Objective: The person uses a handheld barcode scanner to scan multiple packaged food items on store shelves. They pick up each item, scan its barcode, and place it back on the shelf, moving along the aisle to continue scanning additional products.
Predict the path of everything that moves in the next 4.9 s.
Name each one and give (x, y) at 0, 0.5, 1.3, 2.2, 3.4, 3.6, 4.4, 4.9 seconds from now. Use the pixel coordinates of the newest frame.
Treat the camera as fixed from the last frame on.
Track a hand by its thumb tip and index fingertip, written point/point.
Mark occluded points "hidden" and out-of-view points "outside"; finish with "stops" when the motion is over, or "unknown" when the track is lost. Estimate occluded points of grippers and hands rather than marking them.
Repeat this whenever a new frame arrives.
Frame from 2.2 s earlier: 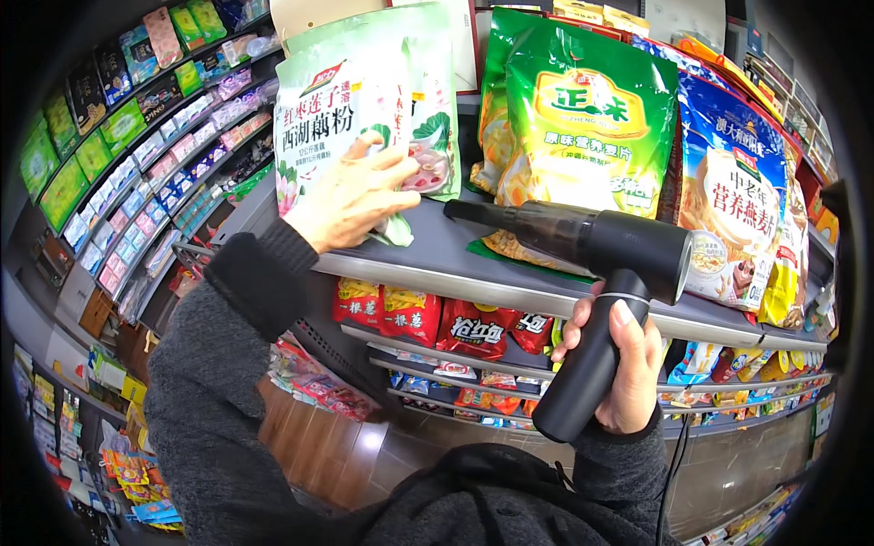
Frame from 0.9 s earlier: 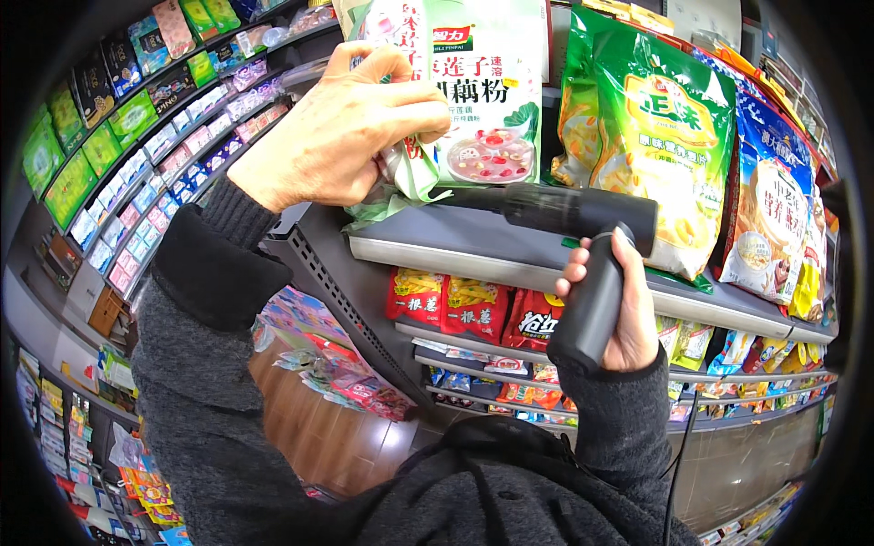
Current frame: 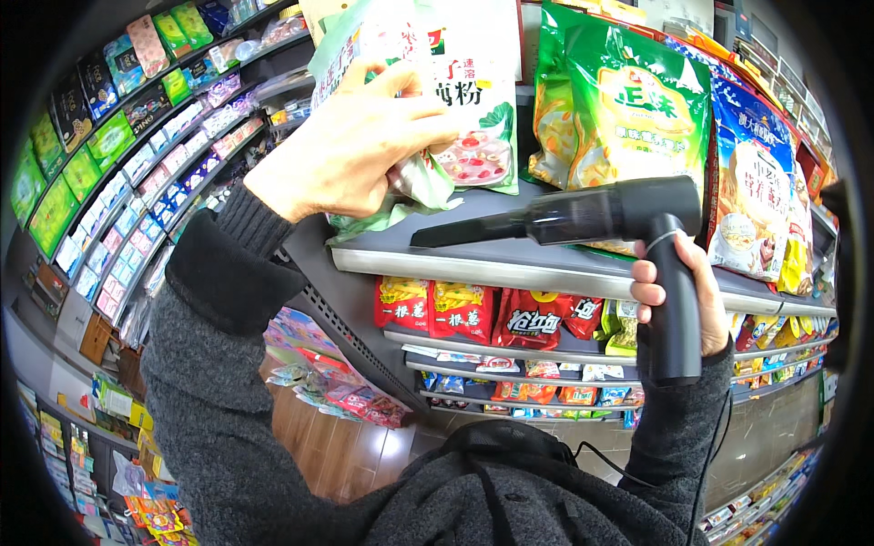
black handheld vacuum: (628, 216) (600, 215) (701, 219) (655, 175) (653, 174) (671, 182) (624, 144) (618, 146)
pale green lotus root powder bag: (376, 102) (384, 83) (401, 103) (409, 134) (418, 147) (404, 115) (395, 120) (396, 141)
pale green lotus root powder bag: (471, 98) (471, 98) (467, 134) (426, 120) (459, 140) (461, 143) (455, 142) (404, 117)
pale green lotus root powder bag: hidden hidden hidden (495, 77) (497, 74) (483, 54) (480, 56) (472, 96)
left hand: (385, 154)/(436, 143) (401, 170)/(449, 153) (488, 178)/(507, 132) (447, 132)/(449, 73) (476, 162)/(487, 117) (477, 168)/(507, 120) (469, 165)/(483, 117) (430, 121)/(449, 59)
right hand: (684, 229)/(642, 243) (645, 235)/(610, 251) (705, 283)/(689, 257) (662, 218)/(642, 217) (649, 206)/(628, 214) (668, 226)/(649, 228) (605, 172)/(600, 174) (604, 166)/(592, 172)

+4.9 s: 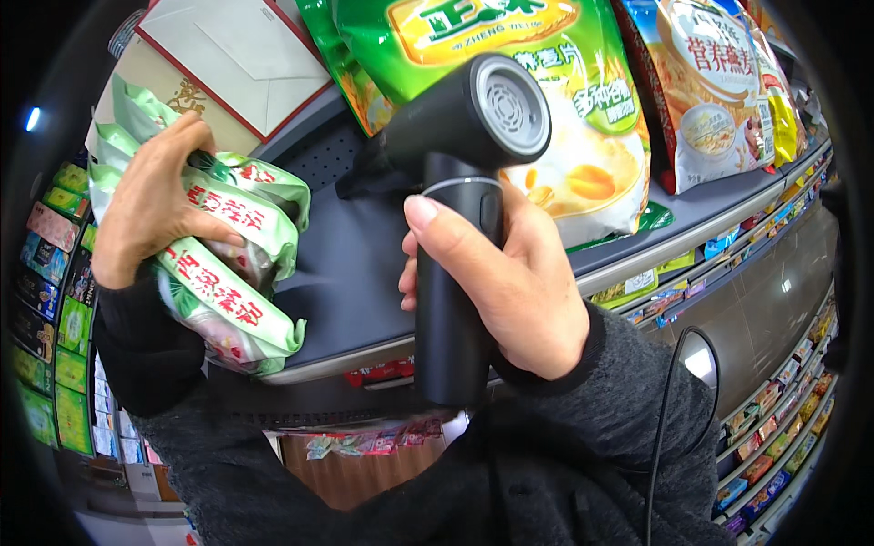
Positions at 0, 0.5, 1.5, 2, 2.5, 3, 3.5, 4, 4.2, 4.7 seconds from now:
black handheld vacuum: (444, 134) (406, 140) (368, 156) (394, 158) (487, 21) (404, 15) (531, 0) (391, 220) (234, 343) (215, 363)
pale green lotus root powder bag: (212, 293) (198, 302) (217, 296) (238, 273) (218, 226) (229, 216) (268, 196) (220, 239) stops
pale green lotus root powder bag: (232, 218) (213, 217) (228, 214) (265, 207) (297, 186) (300, 161) (192, 93) (116, 173) stops
pale green lotus root powder bag: (253, 175) (236, 174) (255, 177) (294, 173) (330, 178) (343, 173) hidden hidden hidden hidden
left hand: (231, 238)/(203, 155) (213, 250)/(180, 157) (231, 237)/(200, 156) (264, 222)/(234, 150) (325, 216)/(300, 150) (342, 216)/(324, 153) (400, 154)/(382, 115) (97, 349)/(115, 363) (169, 439)/(177, 440) (375, 501)/(367, 496)
right hand: (417, 207)/(429, 193) (374, 187)/(381, 215) (347, 212)/(362, 219) (375, 207)/(382, 230) (515, 102)/(490, 139) (428, 25)/(421, 78) (701, 75)/(629, 69) (728, 471)/(554, 383) (341, 494)/(311, 420) (243, 412)/(265, 387)

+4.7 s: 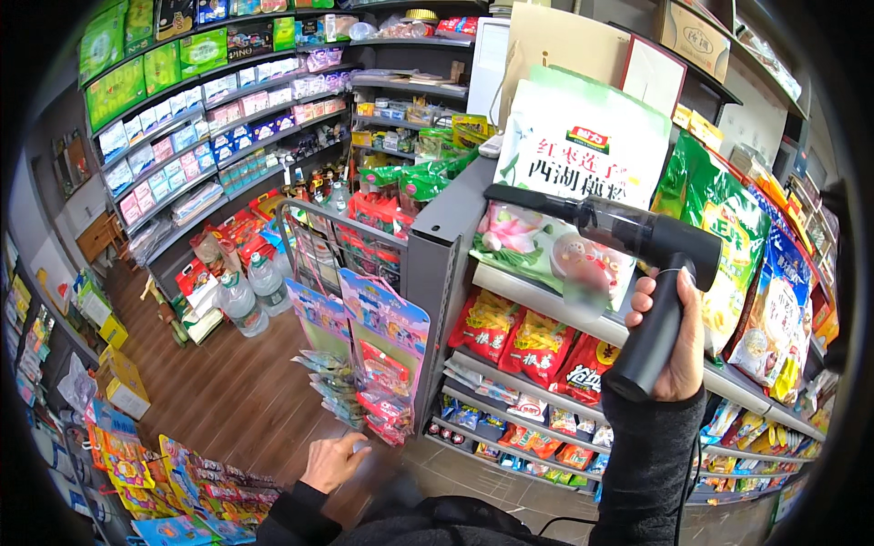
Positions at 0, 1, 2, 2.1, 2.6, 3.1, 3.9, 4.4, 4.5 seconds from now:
black handheld vacuum: (655, 242) (570, 190) (643, 393) (640, 418) (648, 349) (578, 286) (451, 184) (429, 181) (421, 180)
left hand: (368, 449)/(362, 439) (349, 418)/(351, 411) (351, 410)/(353, 406) (351, 410)/(354, 406) (337, 394)/(340, 389) (226, 278)/(226, 280) (293, 206)/(295, 202) (370, 148)/(376, 142) (393, 145)/(401, 137)
right hand: (684, 270)/(656, 273) (580, 232)/(573, 240) (664, 495)/(635, 453) (651, 506)/(628, 468) (675, 444)/(646, 409) (589, 355)/(569, 333) (432, 182)/(440, 205) (384, 165)/(401, 189) (371, 165)/(389, 189)

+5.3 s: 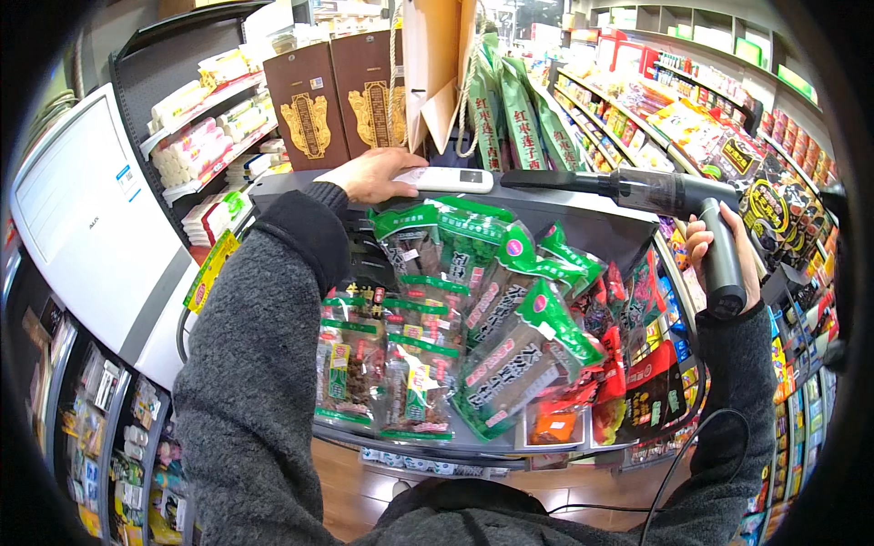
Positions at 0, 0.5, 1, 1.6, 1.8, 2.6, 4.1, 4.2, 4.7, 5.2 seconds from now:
black handheld vacuum: (680, 195) (634, 186) (508, 162) (489, 176) (580, 215) (736, 450) (684, 488) (682, 483) (684, 487) (690, 496)
white remote control: (444, 179) (317, 180) (202, 214) (239, 186) (293, 171) (352, 165) (333, 174) stops
long green-topped cinnamon packet: (523, 362) (523, 362) (523, 362) (523, 362) (523, 362) (523, 362) (524, 377) (522, 381) (526, 374) (526, 374)
clear star anise packet with green trim: (419, 389) (419, 389) (419, 389) (419, 389) (419, 389) (419, 389) (419, 389) (419, 389) (410, 391) (396, 360)
left hand: (411, 194)/(420, 162) (283, 199)/(297, 166) (178, 242)/(182, 209) (212, 216)/(216, 181) (259, 194)/(271, 158) (315, 183)/(331, 157) (496, 363)/(574, 322) (489, 363)/(570, 316) (408, 439)/(424, 426) (390, 397)/(403, 390)
right hand: (721, 200)/(693, 212) (688, 188)/(653, 206) (563, 144)/(535, 175) (551, 167)/(519, 190) (651, 228)/(617, 236) (721, 517)/(718, 483) outside/(672, 514) (672, 544)/(671, 511) outside/(674, 516) outside/(674, 526)

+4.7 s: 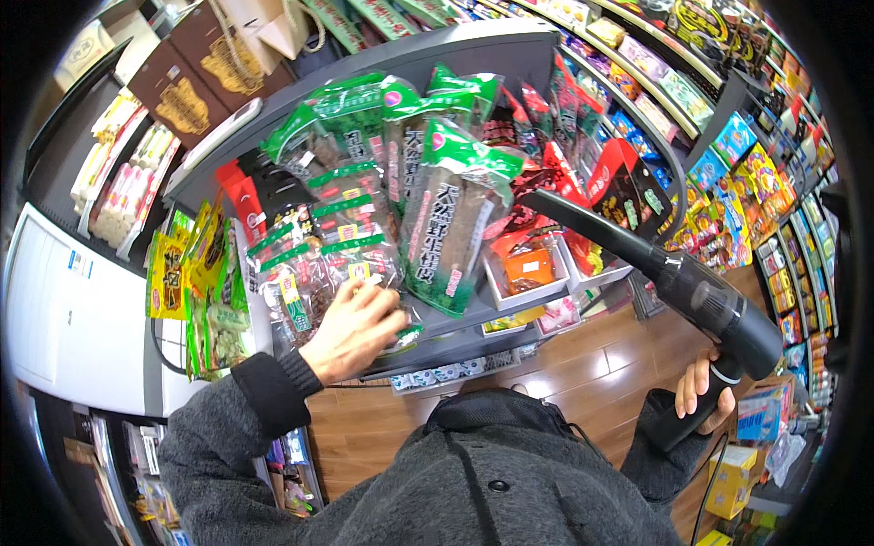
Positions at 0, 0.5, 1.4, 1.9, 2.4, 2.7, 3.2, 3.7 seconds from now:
black handheld vacuum: (713, 311) (723, 320) (751, 325) (726, 377) (675, 392) (633, 404) (586, 418) (596, 384)
long green-topped cinnamon packet: (455, 218) (455, 218) (455, 218) (455, 218) (420, 202) (373, 218) (335, 234) (327, 228)
clear star anise packet with green trim: (369, 287) (348, 264) (363, 316) stops
left hand: (391, 339)/(398, 318) (359, 304)/(366, 291) (371, 335)/(347, 288) (440, 283)/(502, 249) (391, 252)/(412, 249) (362, 245)/(384, 230) (346, 256)/(358, 240) (367, 246)/(373, 238)
right hand: (726, 391)/(714, 350) (726, 411)/(718, 362) (741, 416)/(737, 370) (718, 449)/(715, 405) (679, 465)/(673, 417) (625, 482)/(626, 430) (546, 489)/(575, 440) (564, 461)/(583, 417)

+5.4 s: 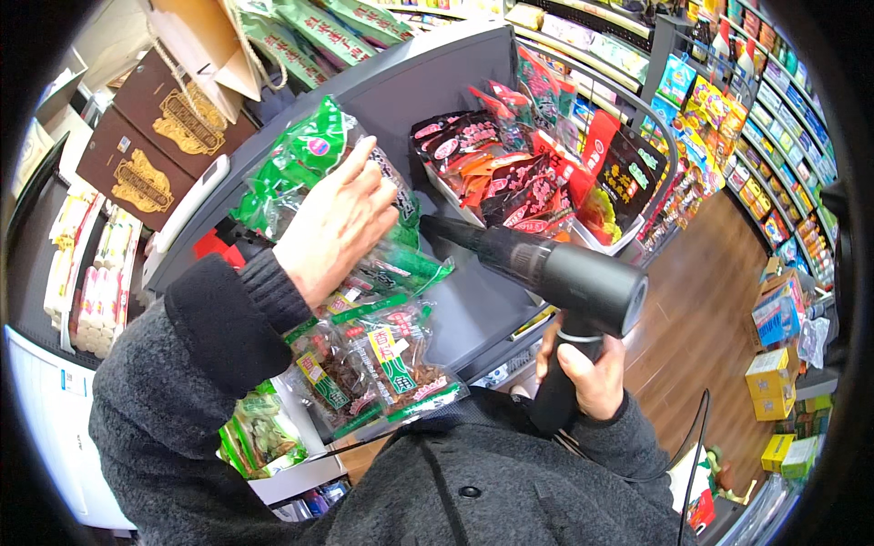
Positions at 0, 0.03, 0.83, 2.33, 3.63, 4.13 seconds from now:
black handheld vacuum: (567, 276) (560, 272) (667, 352) (659, 276) (590, 362) (571, 354)
long green-topped cinnamon packet: (369, 246) (368, 246) (419, 196) (397, 193) stops
long green-topped cinnamon packet: (362, 177) (359, 179) (411, 146) hidden hidden hidden
clear star anise packet with green trim: (396, 362) (396, 362) (396, 362) (396, 362) (410, 326) (408, 336)
clear star anise packet with green trim: (325, 382) (325, 382) (325, 382) (325, 382) (294, 355) (301, 373)
left hand: (361, 223)/(369, 215) (364, 222)/(370, 215) (442, 176)/(487, 154) (383, 394)/(394, 347) (355, 356)/(365, 339) (341, 356)/(265, 331)
right hand: (561, 354)/(558, 320) (553, 348)/(550, 315) (671, 434)/(670, 373) (705, 333)/(674, 306) (635, 422)/(602, 385) (619, 412)/(590, 378)

